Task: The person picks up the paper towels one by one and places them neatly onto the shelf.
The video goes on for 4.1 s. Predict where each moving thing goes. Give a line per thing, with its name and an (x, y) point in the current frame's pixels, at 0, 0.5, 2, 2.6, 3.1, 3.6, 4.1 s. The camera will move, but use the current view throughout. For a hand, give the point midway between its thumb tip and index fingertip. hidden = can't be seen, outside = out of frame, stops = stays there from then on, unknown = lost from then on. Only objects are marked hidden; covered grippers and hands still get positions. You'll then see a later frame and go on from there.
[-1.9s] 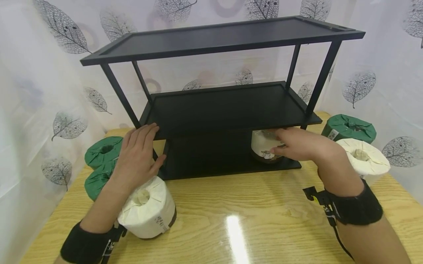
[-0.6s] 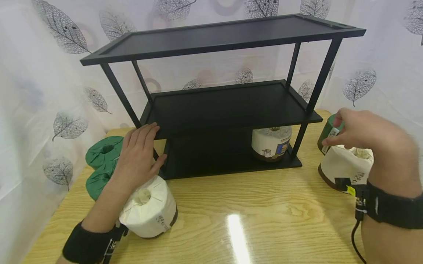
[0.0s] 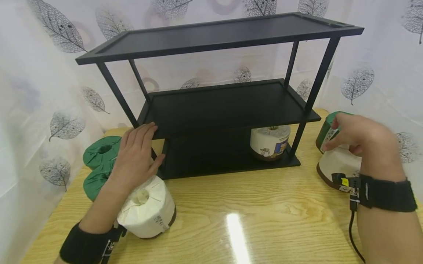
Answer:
white wrapped paper roll with brown base: (345, 166) (344, 166) (334, 162) (323, 162) (307, 166) (288, 170) (265, 180)
right hand: (329, 141) (326, 143) (325, 137) (313, 143) (298, 150) (279, 158) (255, 174)

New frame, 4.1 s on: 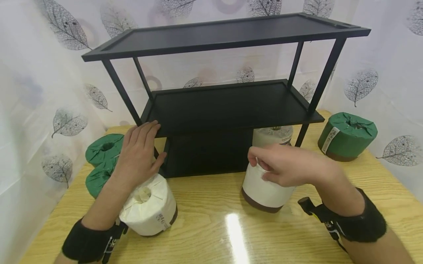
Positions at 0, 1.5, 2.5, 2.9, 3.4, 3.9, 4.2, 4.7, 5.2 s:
white wrapped paper roll with brown base: (270, 180) (258, 188) (249, 176) (242, 166) (238, 158) (237, 158) stops
right hand: (257, 174) (264, 197) (254, 173) (249, 166) (246, 159) (240, 162) (247, 160) (251, 160) (248, 153)

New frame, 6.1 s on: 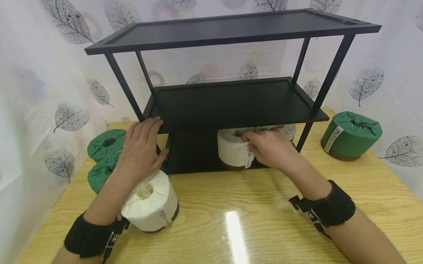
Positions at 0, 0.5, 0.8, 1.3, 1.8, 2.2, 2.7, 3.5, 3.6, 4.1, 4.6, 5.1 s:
right hand: (247, 143) (247, 143) (249, 151) (247, 150) (245, 149) (244, 147) (246, 137) (238, 141) (239, 140) (241, 138) (236, 133) (236, 129)

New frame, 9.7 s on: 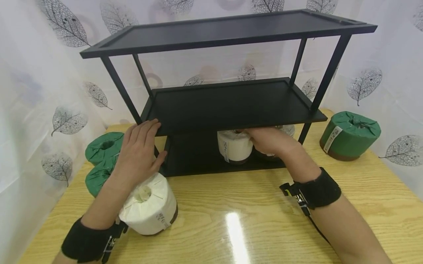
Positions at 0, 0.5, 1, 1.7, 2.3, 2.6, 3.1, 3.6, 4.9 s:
right hand: (240, 128) (242, 132) (241, 132) (239, 132) (235, 135) (234, 137) (242, 135) (240, 129) (242, 129)

